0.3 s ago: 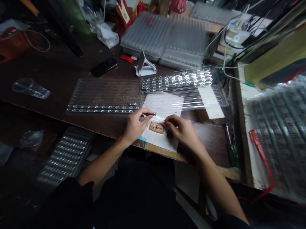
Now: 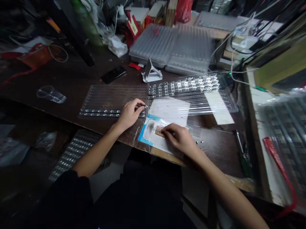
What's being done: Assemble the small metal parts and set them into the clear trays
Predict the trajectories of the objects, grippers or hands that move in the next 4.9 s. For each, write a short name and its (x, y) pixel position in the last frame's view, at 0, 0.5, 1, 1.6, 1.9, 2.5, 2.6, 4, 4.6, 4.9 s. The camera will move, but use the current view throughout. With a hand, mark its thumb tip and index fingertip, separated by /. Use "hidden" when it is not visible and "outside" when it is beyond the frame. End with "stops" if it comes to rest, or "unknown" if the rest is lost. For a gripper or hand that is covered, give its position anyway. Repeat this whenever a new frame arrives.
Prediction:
small shiny metal ring part: (146, 106) (144, 104) (140, 109) hidden hidden hidden hidden hidden hidden hidden
small shiny metal ring part: hidden hidden hidden (152, 94) (163, 118) (163, 132) (163, 132) (169, 130) (169, 131) (151, 111)
left hand: (142, 106)/(144, 106) (141, 105)/(142, 104) (139, 105)/(139, 107) (151, 96)/(152, 95) (160, 119)/(164, 118) (163, 132)/(165, 131) (162, 132)/(166, 131) (169, 132)/(168, 131) (168, 132)/(169, 133) (149, 111)/(151, 110)
right hand: (166, 131)/(162, 132) (165, 136)/(158, 133) (196, 140)/(197, 136) (204, 139)/(202, 137) (199, 145)/(198, 142) (194, 131)/(193, 132) (181, 125)/(178, 126) (199, 146)/(195, 144) (204, 148)/(202, 149) (167, 131)/(161, 131)

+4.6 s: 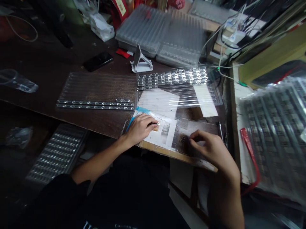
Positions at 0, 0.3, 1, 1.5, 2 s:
small shiny metal ring part: (158, 123) (140, 103) (132, 100) (128, 103) hidden
left hand: (157, 124)/(158, 125) (137, 104)/(139, 102) (130, 98)/(131, 100) (127, 99)/(126, 100) (143, 89)/(143, 87)
right hand: (190, 139)/(189, 140) (156, 123)/(150, 124) (160, 127)/(153, 121) (186, 142)/(183, 139) (189, 141)/(183, 138)

